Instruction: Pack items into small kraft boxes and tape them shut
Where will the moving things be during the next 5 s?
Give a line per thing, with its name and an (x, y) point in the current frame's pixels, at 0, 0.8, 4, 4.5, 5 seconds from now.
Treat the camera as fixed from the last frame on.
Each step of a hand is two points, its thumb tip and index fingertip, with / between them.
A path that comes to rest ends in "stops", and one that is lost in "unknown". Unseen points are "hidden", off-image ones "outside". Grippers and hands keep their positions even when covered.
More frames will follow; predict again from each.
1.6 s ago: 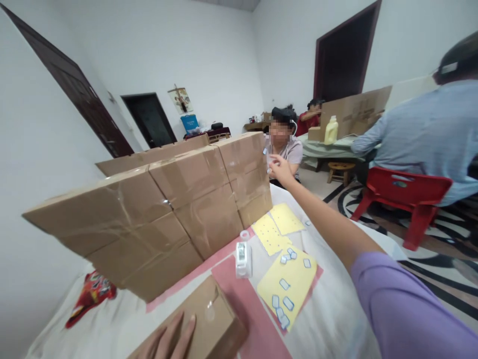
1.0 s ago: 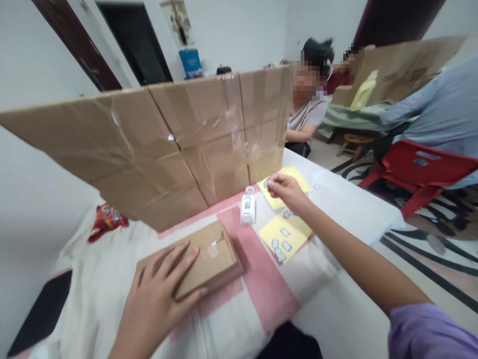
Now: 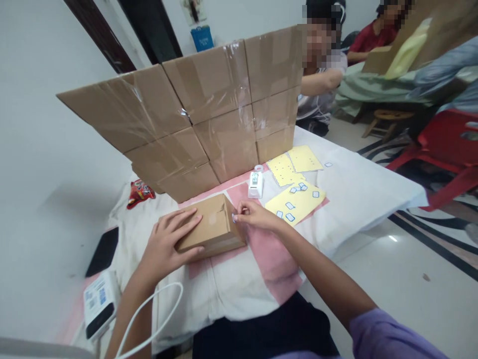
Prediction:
small kraft box, taped shut: (205, 228) (206, 228) (207, 221) (215, 227) (210, 231)
small white tape dispenser: (255, 184) (255, 184) (252, 175) stops
piece of clear tape: hidden hidden hidden (236, 209) (211, 223)
left hand: (201, 245)/(201, 217) (205, 244)/(206, 218) (205, 234)/(203, 213) (212, 235)/(212, 214) (212, 232)/(212, 215)
right hand: (231, 219)/(240, 215) (261, 191)/(257, 192) (252, 189)/(255, 191) (237, 209)/(242, 205) (206, 229)/(220, 188)

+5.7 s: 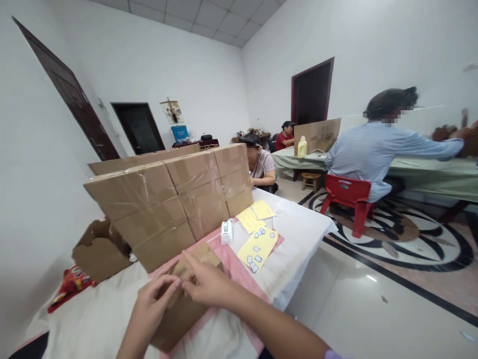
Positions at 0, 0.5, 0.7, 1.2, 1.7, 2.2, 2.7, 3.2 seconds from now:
small kraft box, taped shut: (187, 297) (184, 295) (179, 294) (183, 289) (182, 292) (187, 284) (215, 270) (219, 271)
piece of clear tape: (179, 280) (177, 272) (176, 274) (175, 279) (177, 277) (180, 275) (202, 274) (205, 275)
left hand: (180, 280)/(180, 286) (175, 273)/(173, 280) (168, 271)/(163, 280) (177, 278)/(169, 287) (173, 278)/(170, 266) (175, 283)/(171, 266) (175, 290)/(177, 276) (207, 298)/(209, 281)
right hand: (183, 285)/(182, 253) (181, 277)/(181, 263) (182, 276)/(180, 262) (182, 274)/(180, 262) (183, 274)/(180, 261) (207, 283)/(197, 252) (239, 290)/(233, 267) (245, 296)/(238, 270)

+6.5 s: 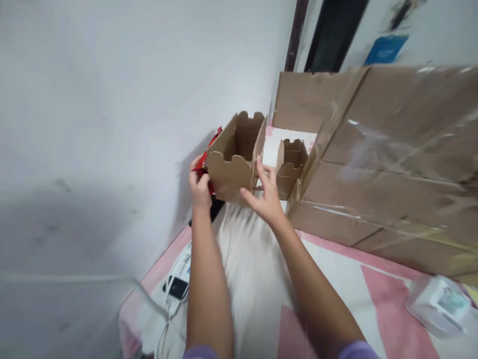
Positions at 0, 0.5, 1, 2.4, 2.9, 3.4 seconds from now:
small kraft box with notched flaps: (238, 162) outside outside hidden outside outside
right hand: (241, 189)/(256, 155) outside unknown

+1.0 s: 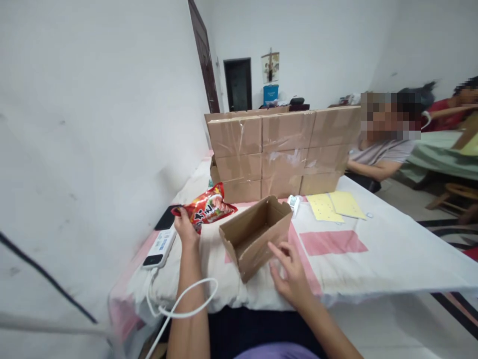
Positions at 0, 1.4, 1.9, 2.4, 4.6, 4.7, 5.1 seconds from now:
small kraft box with notched flaps: (256, 237) (271, 245) (269, 233) (257, 244) (247, 238) stops
right hand: (274, 263)/(268, 243) (295, 241)/(306, 214) (284, 237)/(287, 230) (284, 233)/(278, 227) (293, 203)/(293, 204) (294, 204)/(293, 205) (292, 201)/(296, 201)

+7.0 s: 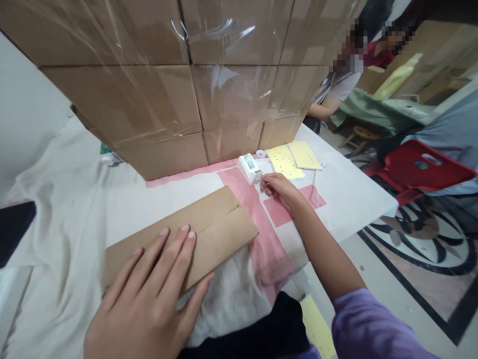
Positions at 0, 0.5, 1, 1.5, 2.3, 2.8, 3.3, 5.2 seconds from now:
small kraft box with notched flaps: (187, 244) (187, 244) (187, 244) (187, 244) (199, 226) (200, 227) (196, 227) (208, 216)
piece of clear tape: hidden (259, 181) (258, 183) (263, 187) (225, 198) (227, 200) (227, 199) (233, 210)
right hand: (262, 179)/(263, 186) (257, 178)/(263, 185) (256, 181)/(263, 189) (260, 182)/(267, 191) (211, 204)/(220, 204) (221, 209)/(224, 213) (219, 179)/(238, 204) (324, 165)/(323, 164)

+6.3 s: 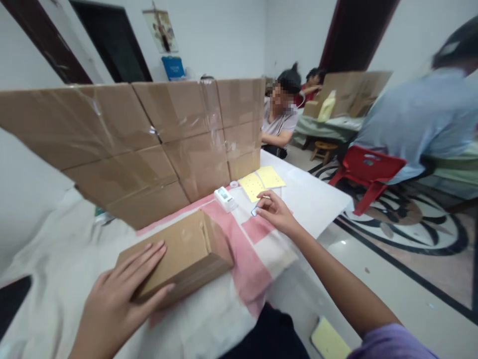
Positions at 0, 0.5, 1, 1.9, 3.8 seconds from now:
small kraft box with notched flaps: (178, 259) (176, 258) (180, 257) (191, 260) (188, 257)
small blue-edged label sticker: (255, 210) (215, 240) (217, 237) hidden hidden
piece of clear tape: (187, 236) (171, 240) (185, 238) (202, 237) hidden
left hand: (166, 282)/(166, 249) (156, 289)/(155, 255) (170, 282)/(169, 251) (186, 279)/(184, 249) unknown
right hand: (256, 210)/(258, 200) (215, 237)/(210, 222) (222, 239)/(214, 236) (238, 258)/(226, 236) (237, 214)/(225, 199)

